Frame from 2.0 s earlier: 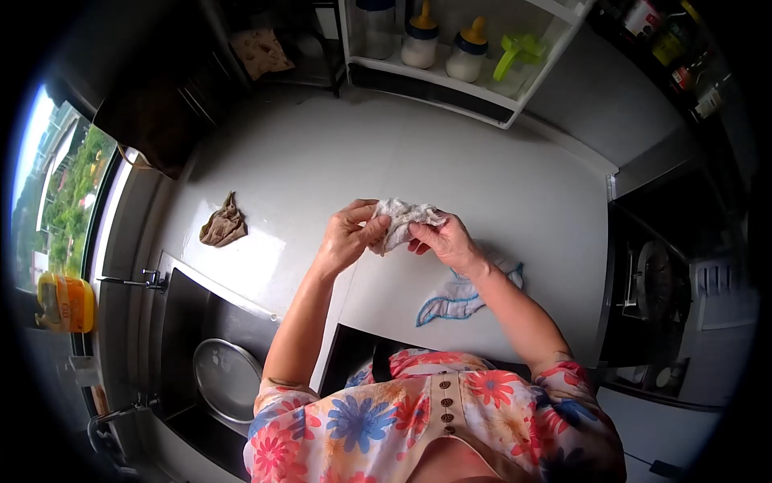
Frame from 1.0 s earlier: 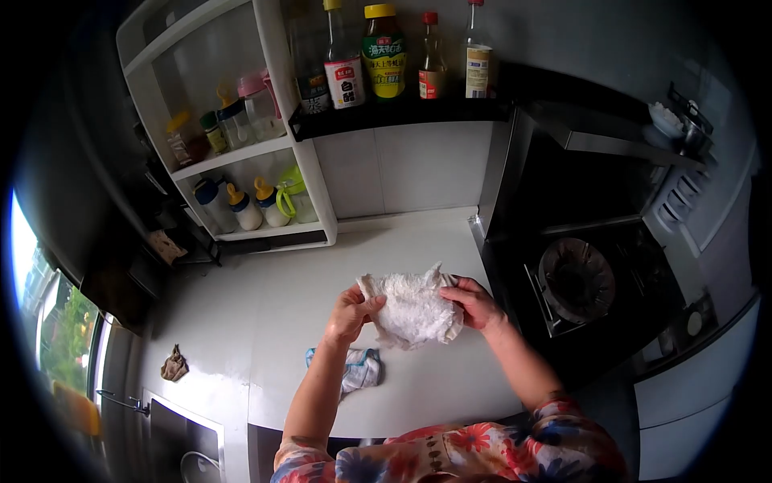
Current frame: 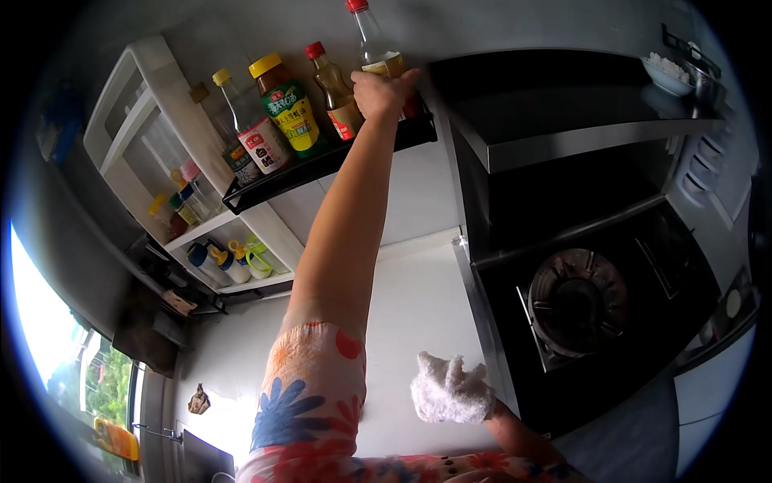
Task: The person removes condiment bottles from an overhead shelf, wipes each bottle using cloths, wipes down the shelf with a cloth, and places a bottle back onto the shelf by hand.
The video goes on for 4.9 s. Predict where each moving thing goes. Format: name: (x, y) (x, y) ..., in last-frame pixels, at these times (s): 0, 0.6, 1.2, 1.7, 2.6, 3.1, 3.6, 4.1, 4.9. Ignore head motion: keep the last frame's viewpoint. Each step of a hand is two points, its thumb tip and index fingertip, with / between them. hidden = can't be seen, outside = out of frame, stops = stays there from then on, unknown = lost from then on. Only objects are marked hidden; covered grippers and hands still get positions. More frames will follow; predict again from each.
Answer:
white fluffy cloth: (449, 391) (481, 333) (321, 318) (305, 335) (340, 341) (361, 362) (330, 385) (378, 360) (350, 376)
tall red-capped bottle with yellow label: (385, 66) (293, 159) (329, 395) (316, 386) (358, 371) (338, 370) (347, 411) (357, 384) (349, 356)
left hand: (416, 76)/(368, 80) (318, 180)/(310, 138) (331, 427)/(341, 396) (318, 419)/(328, 389) (367, 387)/(359, 359) (343, 401)/(351, 370) (341, 436)/(364, 409) (358, 411)/(359, 379) (358, 386)/(349, 363)
right hand: (439, 368)/(437, 360) (479, 302)/(470, 289) (319, 326)/(310, 304) (305, 308)/(290, 304) (328, 343)/(331, 331) (350, 350)/(351, 334) (330, 368)/(321, 368) (349, 365)/(359, 331) (333, 378)/(335, 360)

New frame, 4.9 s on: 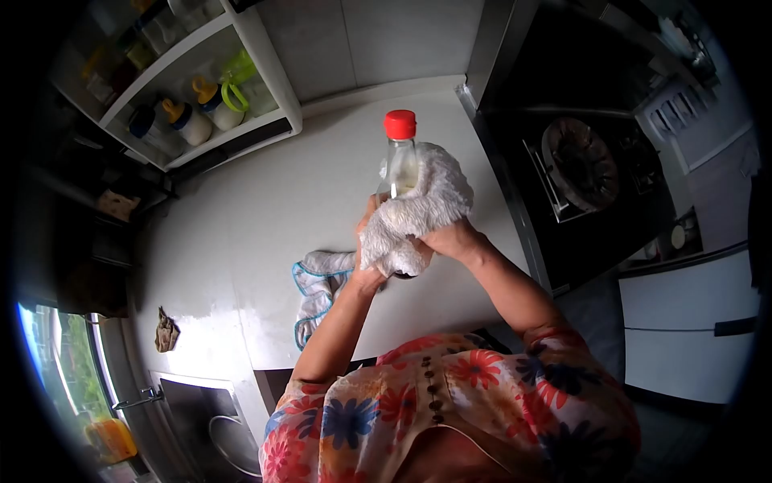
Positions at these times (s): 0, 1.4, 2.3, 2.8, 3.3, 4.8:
white fluffy cloth: (420, 209) (416, 204) (409, 200) (426, 245) (431, 267) (412, 223)
tall red-capped bottle with yellow label: (402, 187) (384, 192) (375, 184) (363, 188) (392, 223) (363, 213)
left hand: (417, 228)/(399, 198) (397, 146)/(385, 154) (380, 123)/(371, 137) (338, 95)/(339, 115) (436, 179)/(406, 174) (370, 155)/(361, 172)
right hand: (395, 217)/(394, 192) (358, 207)/(378, 167) (363, 205)/(374, 172) (414, 208)/(396, 195) (413, 206)/(384, 219) (380, 209)/(373, 187)

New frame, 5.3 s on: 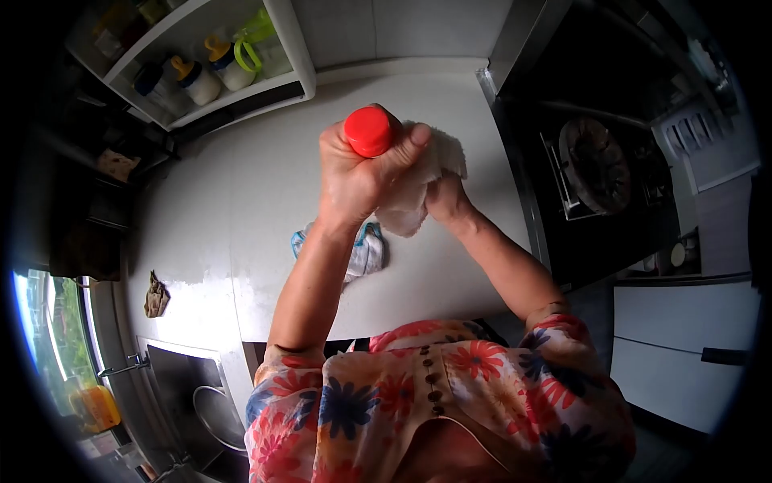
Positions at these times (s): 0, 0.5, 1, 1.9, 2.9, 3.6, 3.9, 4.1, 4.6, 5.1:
white fluffy cloth: (420, 179) (377, 255) (457, 182) (433, 198) (452, 208) (436, 245) (428, 223) (443, 238) (451, 243) (485, 222)
tall red-capped bottle with yellow label: (388, 169) (426, 215) (391, 169) (370, 182) (344, 192) (372, 204) (309, 155) (271, 152) (252, 154) (264, 150)
left hand: (428, 136)/(409, 143) (412, 170)/(398, 177) (377, 87)/(373, 113) (397, 113)/(380, 125) (290, 122)/(292, 145) (359, 176)/(351, 167) (315, 108)/(309, 115) (284, 98)/(281, 103) (261, 119)/(260, 116) (241, 138)/(221, 104)
right hand: (392, 156)/(388, 142) (383, 242)/(369, 246) (448, 179)/(422, 168) (408, 220)/(405, 152) (450, 189)/(423, 182) (406, 203)/(380, 210) (430, 196)/(408, 207) (453, 210)/(429, 216) (457, 221)/(431, 223) (486, 212)/(456, 213)

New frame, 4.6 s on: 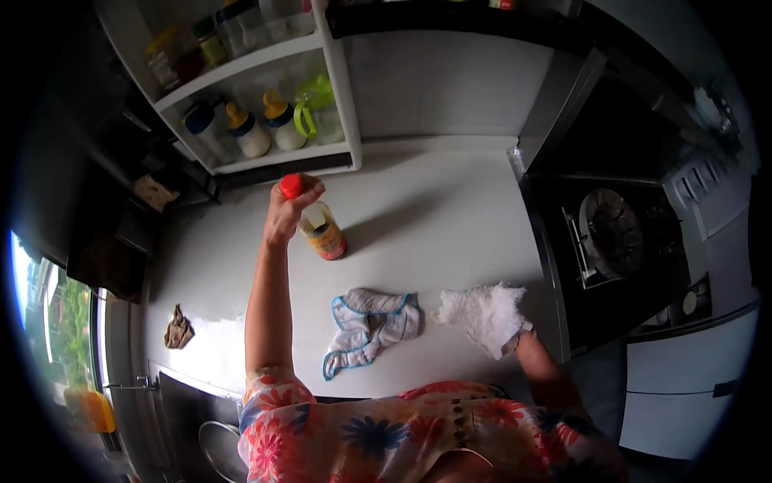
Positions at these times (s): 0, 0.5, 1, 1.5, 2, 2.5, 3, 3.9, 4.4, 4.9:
white fluffy cloth: (485, 315) (515, 297) (564, 300) (587, 285) (564, 205) (484, 220) (481, 221) (517, 237) (518, 244) (523, 252)
small curvy red-capped oil bottle: (503, 4) (503, 4) outside outside (517, 227) (460, 273) (464, 267) (455, 283) (461, 262) (496, 292)
left hand: (322, 189)/(320, 185) (305, 206)/(284, 168) outside outside (536, 286)/(551, 235) (472, 319)/(484, 280) (483, 275)/(473, 259) (462, 327)/(483, 289) (483, 289)/(470, 268) (514, 317)/(511, 287)
right hand: (492, 296)/(468, 297) (517, 288)/(490, 288) (574, 293)/(549, 292) (596, 274)/(573, 270) (570, 193)/(547, 182) (508, 198)/(474, 193) (471, 230)/(469, 212) (514, 226)/(496, 212) (522, 272)/(506, 242) (533, 238)/(505, 238)

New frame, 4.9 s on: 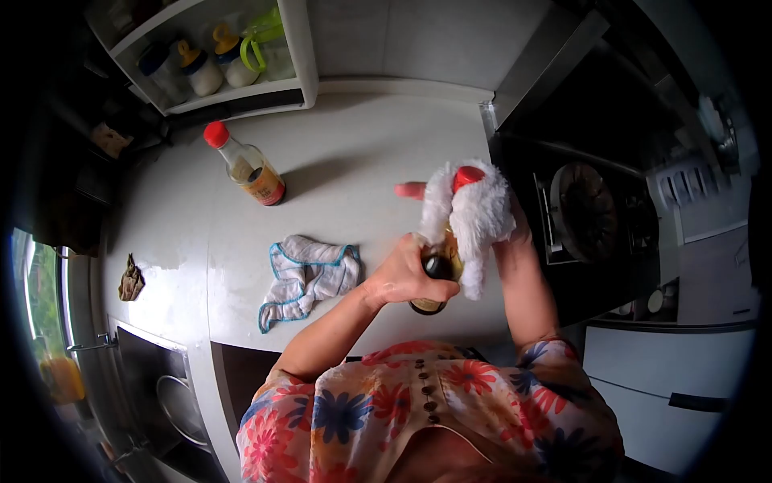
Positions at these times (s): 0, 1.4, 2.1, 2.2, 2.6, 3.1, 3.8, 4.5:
white fluffy cloth: (470, 215) (491, 183) (482, 194) (480, 213) (450, 209) (482, 212) (471, 205) (448, 184)
small curvy red-capped oil bottle: (440, 256) (436, 241) (440, 231) (433, 217) (437, 208) (420, 230) (403, 208) (445, 215)
left hand: (454, 289)/(456, 253) (423, 294)/(456, 259) (438, 259)/(433, 225) (431, 244)/(421, 208) (445, 246)/(436, 215) (432, 272)/(437, 235) (425, 238)/(408, 207) (457, 243)/(436, 208)
right hand: (484, 199)/(450, 194) (460, 149)/(452, 155) (488, 182)/(450, 161) (455, 205)/(447, 166) (446, 199)/(448, 173) (505, 190)/(465, 170) (475, 186)/(482, 178) (442, 183)/(441, 165)

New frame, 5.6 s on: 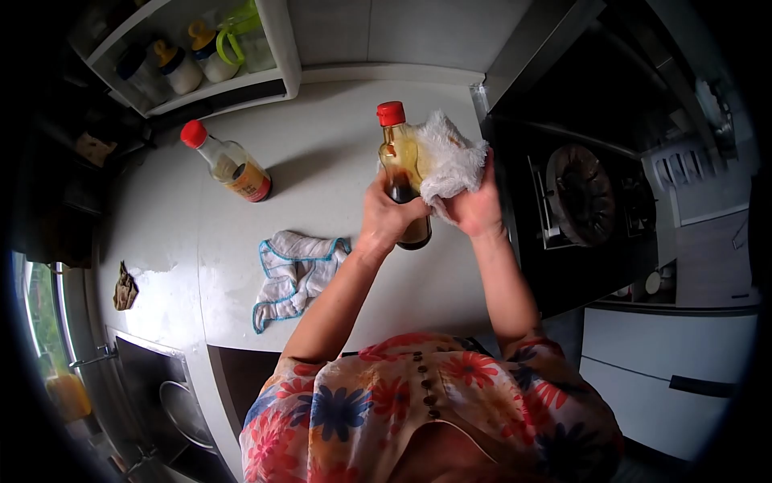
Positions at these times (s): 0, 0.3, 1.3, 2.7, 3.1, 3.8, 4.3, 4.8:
white fluffy cloth: (448, 161) (425, 193) (418, 253) (418, 188) (409, 229) (398, 242) (447, 173) (468, 176)
small curvy red-capped oil bottle: (404, 179) (388, 158) (428, 185) (408, 148) (393, 187) (412, 200) (461, 145) (480, 167)
left hand: (432, 199)/(416, 176) (406, 159)/(403, 159) (454, 201)/(450, 174) (443, 152)/(424, 110) (442, 128)/(425, 124) (454, 136)/(435, 131) (421, 213)/(413, 177) (461, 250)/(453, 204)
right hand: (492, 147)/(439, 135) (417, 212)/(411, 175) (411, 186)/(400, 169) (397, 193)/(408, 154) (398, 224)/(387, 178) (433, 209)/(386, 168) (467, 158)/(446, 128) (484, 182)/(460, 132)

